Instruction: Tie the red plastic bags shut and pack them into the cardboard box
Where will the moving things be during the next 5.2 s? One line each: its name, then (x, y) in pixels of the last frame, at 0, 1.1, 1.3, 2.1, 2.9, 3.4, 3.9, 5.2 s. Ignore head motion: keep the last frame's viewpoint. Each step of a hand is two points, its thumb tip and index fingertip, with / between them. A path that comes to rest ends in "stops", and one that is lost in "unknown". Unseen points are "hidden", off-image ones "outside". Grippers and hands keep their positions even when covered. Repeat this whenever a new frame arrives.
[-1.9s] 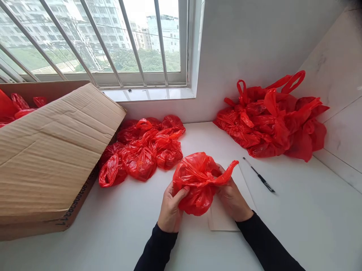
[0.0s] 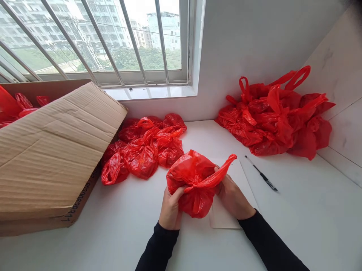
knotted red plastic bag: (193, 183) (190, 186) (187, 186) (190, 187) (188, 187) (192, 181) (168, 191) (98, 213)
left hand: (189, 183)/(187, 174) (187, 183)/(183, 175) (181, 178)/(180, 171) (186, 183)/(184, 174) (185, 180)/(181, 173) (203, 197)/(198, 179) (169, 198)/(165, 189) unknown
right hand: (214, 169)/(203, 166) (210, 173)/(200, 166) (205, 180)/(199, 166) (208, 179)/(202, 180) (206, 178)/(198, 167) (209, 175)/(205, 166) (206, 178)/(199, 170) (220, 158)/(213, 158)

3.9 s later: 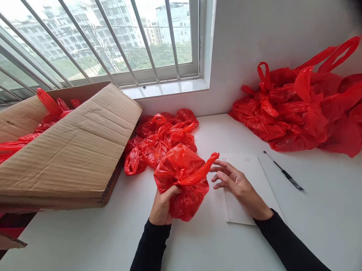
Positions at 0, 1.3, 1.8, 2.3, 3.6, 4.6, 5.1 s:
knotted red plastic bag: (182, 181) (123, 197) stops
knotted red plastic bag: (314, 120) (314, 120) (311, 110) (277, 115) (201, 187) (205, 202) (201, 201)
right hand: (219, 171)/(211, 163) (233, 152)/(226, 151) (302, 105)/(313, 103) (310, 109)/(302, 107) (215, 168)/(210, 170) (210, 171)/(209, 176) (206, 177)/(204, 172)

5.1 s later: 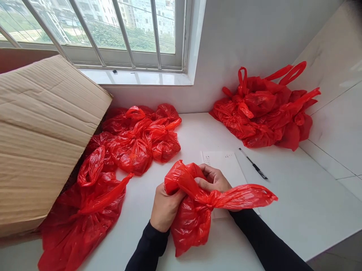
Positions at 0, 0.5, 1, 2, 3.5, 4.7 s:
knotted red plastic bag: (189, 207) (188, 203) (189, 197) (184, 182) (185, 178) (183, 179)
left hand: (193, 189)/(187, 192) (189, 184)/(186, 185) (185, 181)/(184, 184) (184, 180)/(181, 174) (184, 183)/(171, 166) (182, 187)/(166, 162)
right hand: (195, 180)/(191, 174) (198, 171)/(196, 179) (201, 167)/(198, 172) (200, 180)/(197, 154) (194, 180)/(193, 160) (192, 184)/(190, 169)

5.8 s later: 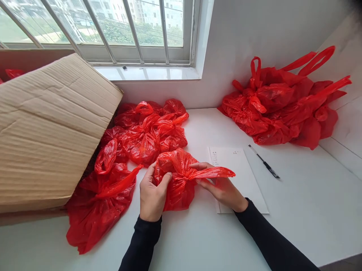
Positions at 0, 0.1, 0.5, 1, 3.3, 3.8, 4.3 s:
knotted red plastic bag: (175, 179) (166, 184) (159, 186) (149, 190) (137, 189) stops
knotted red plastic bag: (273, 95) (273, 95) (273, 95) (273, 95) (270, 93) (294, 84) (197, 158)
right hand: (198, 179)/(192, 170) (197, 180)/(192, 169) (199, 174)/(193, 170) (201, 172)/(193, 170) (269, 88)/(276, 84) (317, 76)/(320, 72) (212, 168)/(214, 161)

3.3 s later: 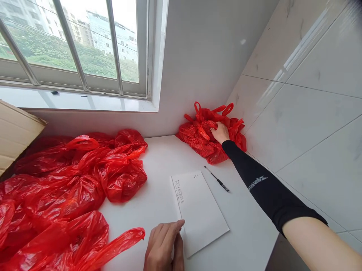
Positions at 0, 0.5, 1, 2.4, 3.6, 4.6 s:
knotted red plastic bag: (213, 128) (223, 127) (162, 201) (161, 205) (175, 238) (173, 222)
left hand: (174, 233)/(185, 225) (173, 230)/(179, 225) (159, 220)/(153, 200) (161, 219)/(149, 199) (162, 225)/(154, 206) (163, 222)/(157, 202)
right hand: (211, 125)/(215, 122) (232, 124)/(232, 121) (179, 209)/(180, 200) (174, 212)/(174, 184) (176, 215)/(173, 217) (177, 210)/(173, 201)

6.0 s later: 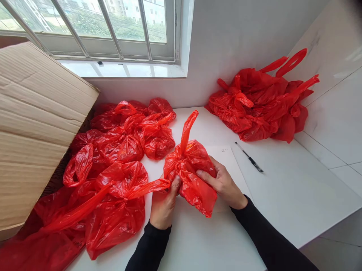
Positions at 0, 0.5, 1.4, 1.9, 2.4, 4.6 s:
knotted red plastic bag: (191, 175) (188, 171) (187, 172) (177, 166) (170, 171) (153, 166)
knotted red plastic bag: (264, 122) (264, 122) (264, 122) (264, 122) (264, 122) (267, 114)
left hand: (179, 175)/(176, 164) (188, 182)/(182, 165) (180, 178)/(174, 166) (175, 177)/(174, 173) (171, 180)/(159, 169) (198, 189)/(202, 186)
right hand: (198, 170)/(193, 161) (197, 171)/(193, 160) (196, 175)/(191, 160) (192, 180)/(189, 161) (191, 180)/(185, 166) (279, 107)/(277, 105)

